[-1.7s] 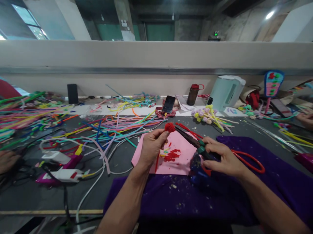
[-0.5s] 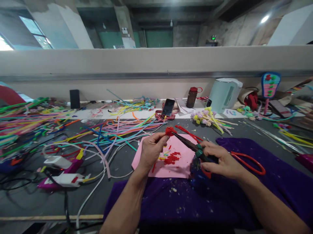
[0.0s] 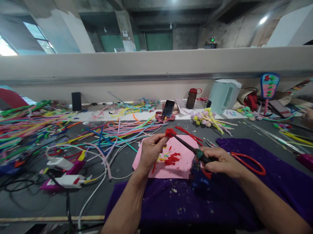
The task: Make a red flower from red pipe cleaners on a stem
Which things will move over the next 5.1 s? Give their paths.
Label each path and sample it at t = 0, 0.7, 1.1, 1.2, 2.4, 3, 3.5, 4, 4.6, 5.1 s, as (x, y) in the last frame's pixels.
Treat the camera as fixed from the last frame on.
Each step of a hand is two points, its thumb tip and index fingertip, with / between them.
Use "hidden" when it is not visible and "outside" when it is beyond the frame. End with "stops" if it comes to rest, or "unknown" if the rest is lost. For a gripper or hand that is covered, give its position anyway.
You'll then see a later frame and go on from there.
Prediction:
red pipe-cleaner flower with stem: (170, 133) (170, 133) (166, 131) (165, 132) (168, 134) (168, 134) (169, 135) (169, 135) (163, 132) (167, 135)
left hand: (168, 139)/(169, 139) (168, 139)/(169, 140) (165, 137)/(165, 142) (166, 138)/(165, 143) (167, 139)/(168, 142) (167, 139)/(168, 143) (167, 140)/(168, 143) (168, 140)/(168, 144) (164, 137)/(166, 140) (166, 138)/(170, 144)
right hand: (206, 167)/(208, 169) (209, 164)/(206, 167) (212, 171)/(211, 170) (212, 171)/(212, 170) (204, 168)/(212, 167) (205, 168)/(213, 168) (211, 165)/(208, 170) (212, 163)/(208, 168) (213, 171)/(214, 170) (206, 172)/(213, 171)

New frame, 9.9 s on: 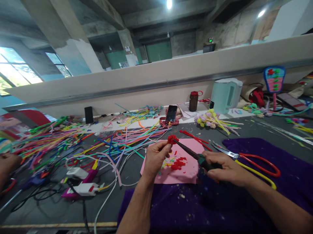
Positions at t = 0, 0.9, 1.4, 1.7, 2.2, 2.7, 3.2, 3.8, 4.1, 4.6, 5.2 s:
green-handled long-nose pliers: (202, 159) (205, 163) (203, 161) (203, 161) (203, 161) (202, 162) (202, 161) (205, 146) (213, 140) (207, 148) (207, 148)
right hand: (208, 174)/(215, 175) (218, 180)/(221, 177) (211, 179)/(221, 175) (211, 177)/(221, 174) (210, 177)/(220, 174) (209, 177)/(219, 176) (208, 175)/(218, 174) (208, 157)/(214, 158) (215, 148)/(219, 147) (211, 156)/(214, 155) (212, 155)/(214, 155)

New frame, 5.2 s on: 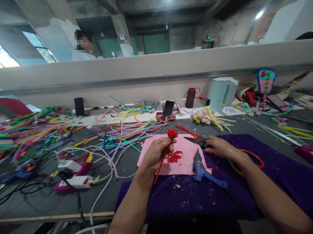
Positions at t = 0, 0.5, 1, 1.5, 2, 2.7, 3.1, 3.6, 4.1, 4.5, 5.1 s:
red pipe-cleaner flower with stem: (172, 134) (171, 133) (179, 139) (183, 142) (189, 134) (187, 126) (184, 130) (178, 141) (177, 144) (175, 143) (175, 136)
green-handled long-nose pliers: (202, 142) (203, 140) (215, 144) stops
left hand: (171, 139)/(175, 143) (172, 139)/(175, 142) (178, 144)/(178, 153) (180, 147)/(180, 155) (181, 148)/(184, 155) (183, 145)/(185, 148) (182, 145)/(182, 144) (183, 151)/(183, 139) (182, 151)/(182, 138) (180, 148)/(178, 137) (179, 145)/(178, 137)
right hand: (206, 150)/(207, 149) (204, 143)/(202, 142) (179, 149)/(173, 131) (181, 151)/(177, 140) (187, 141)/(184, 132) (185, 132)/(180, 131) (185, 135)/(180, 141) (182, 149)/(182, 158) (180, 152)/(179, 161) (179, 150)/(180, 157) (180, 143)/(181, 149)

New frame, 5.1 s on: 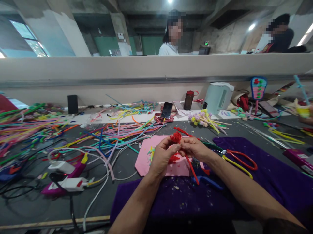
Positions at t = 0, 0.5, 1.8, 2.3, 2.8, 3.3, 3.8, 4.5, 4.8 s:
red pipe-cleaner flower with stem: (176, 138) (174, 139) (167, 135) (164, 132) (173, 136) (178, 139) stops
left hand: (179, 146)/(178, 139) (180, 146)/(181, 143) (172, 139)/(171, 140) (168, 136)/(167, 139) (176, 143)/(174, 143) (180, 146)/(177, 148) stops
right hand: (181, 144)/(181, 150) (179, 146)/(180, 152) (178, 147)/(181, 150) (182, 138)/(184, 140) (184, 138)/(182, 135) (185, 138)/(183, 137) (184, 138)/(184, 140) (187, 133)/(187, 134) (185, 139)/(181, 137)

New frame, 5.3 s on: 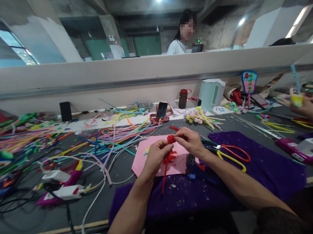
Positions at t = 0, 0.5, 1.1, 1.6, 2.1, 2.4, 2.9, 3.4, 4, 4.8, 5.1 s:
red pipe-cleaner flower with stem: (171, 139) (172, 139) (169, 139) (169, 138) (169, 138) (170, 138) (175, 141) (176, 141) (174, 133) (176, 130) (172, 132)
left hand: (174, 145)/(172, 148) (173, 145)/(171, 150) (171, 144)/(170, 148) (171, 143)/(170, 147) (171, 145)/(169, 147) (172, 145)/(170, 147) (176, 148)/(173, 149) (176, 148)/(175, 151) (175, 146)/(175, 150) (172, 143)/(172, 147) (173, 144)/(173, 140)
right hand: (177, 139)/(175, 139) (178, 138)/(178, 140) (175, 145)/(176, 147) (179, 132)/(177, 136) (177, 137)/(175, 138) (177, 138)/(173, 133) (175, 147)/(170, 137) (175, 148)/(170, 138) (176, 140)/(172, 131) (176, 137)/(175, 140) (176, 138)/(175, 143)

